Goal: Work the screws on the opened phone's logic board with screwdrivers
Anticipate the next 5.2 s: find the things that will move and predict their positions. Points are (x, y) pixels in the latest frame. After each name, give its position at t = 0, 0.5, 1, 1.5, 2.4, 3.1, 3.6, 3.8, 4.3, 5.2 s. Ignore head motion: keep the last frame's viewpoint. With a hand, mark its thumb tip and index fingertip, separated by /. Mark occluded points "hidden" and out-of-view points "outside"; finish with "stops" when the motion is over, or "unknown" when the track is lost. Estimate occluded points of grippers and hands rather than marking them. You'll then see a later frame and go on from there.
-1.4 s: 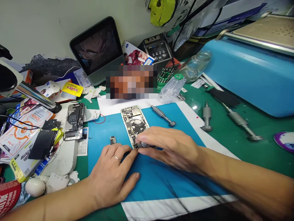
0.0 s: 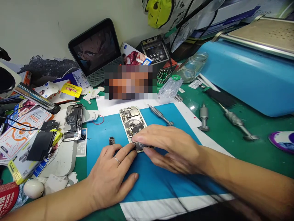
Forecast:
right hand: (144, 147)/(133, 142) (141, 150)/(134, 142) (143, 151)/(133, 140) (143, 153)/(133, 144) (144, 150)/(131, 141) (145, 152)/(130, 147) (144, 152)/(131, 146) (145, 150)/(130, 147) (140, 152)/(129, 148) (142, 151)/(131, 144)

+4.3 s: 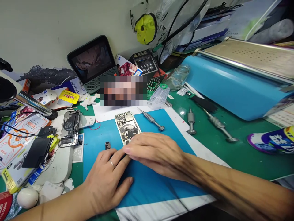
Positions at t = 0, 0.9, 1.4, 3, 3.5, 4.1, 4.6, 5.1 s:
silver precision screwdriver: hidden (129, 151) hidden (140, 119) (138, 115) stops
dark gray precision screwdriver: (151, 119) (151, 119) (151, 119) (151, 119) (151, 119) (151, 119) (146, 110) (151, 120)
right hand: (133, 155)/(123, 152) (135, 154)/(124, 148) (136, 154)/(125, 149) (145, 123)/(140, 126) unknown

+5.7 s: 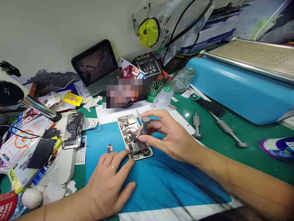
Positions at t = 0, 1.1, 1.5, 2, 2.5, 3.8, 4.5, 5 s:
dark gray precision screwdriver: (144, 129) (142, 136) (142, 136) (141, 136) (144, 136) (140, 151) (141, 152) (140, 153)
left hand: (132, 182)/(135, 162) (132, 183)/(136, 161) (133, 182)/(136, 161) (133, 182)/(136, 160) (132, 182)/(136, 161) (128, 172)/(133, 172) stops
right hand: (140, 138)/(138, 119) (137, 143)/(136, 126) (138, 143)/(137, 126) (137, 144)/(134, 128) (140, 143)/(141, 126) (138, 158)/(140, 138) (139, 161)/(140, 141) (140, 161)/(139, 140)

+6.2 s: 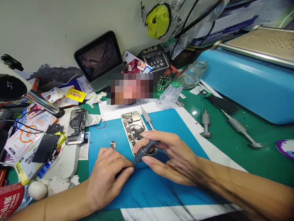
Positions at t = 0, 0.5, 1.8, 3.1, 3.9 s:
dark gray precision screwdriver: (145, 150) (144, 151) (142, 157) (151, 137) (148, 142)
left hand: (132, 166)/(135, 169) (132, 167)/(135, 169) (133, 168)/(134, 171) (142, 184)/(141, 156) (142, 185)/(140, 155)
right hand: (147, 158)/(142, 135) (143, 161)/(141, 136) (142, 166)/(136, 149) (152, 141)/(149, 131) (150, 148)/(142, 138)

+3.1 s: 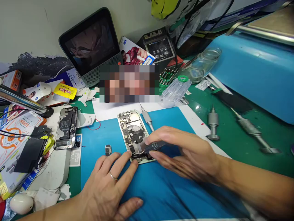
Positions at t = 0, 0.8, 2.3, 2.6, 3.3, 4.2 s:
dark gray precision screwdriver: (152, 147) (147, 154) (146, 155) (147, 158) hidden hidden
left hand: (139, 197)/(138, 163) (139, 198)/(137, 162) (138, 195)/(137, 162) (137, 195)/(137, 163) (131, 186)/(138, 161) (131, 186)/(138, 161)
right hand: (152, 149)/(149, 141) (150, 160)/(140, 152) (152, 161)/(139, 154) (155, 163)/(141, 157) (153, 161)/(143, 157) (149, 165)/(141, 163)

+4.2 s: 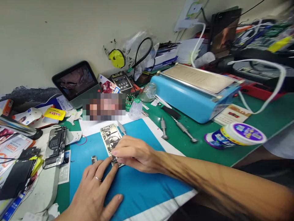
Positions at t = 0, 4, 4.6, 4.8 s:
dark gray precision screwdriver: hidden (132, 150) (120, 154) (119, 154)
right hand: (120, 160)/(112, 156) (130, 153)/(122, 145) (125, 150)/(119, 144) (124, 151)/(118, 145)

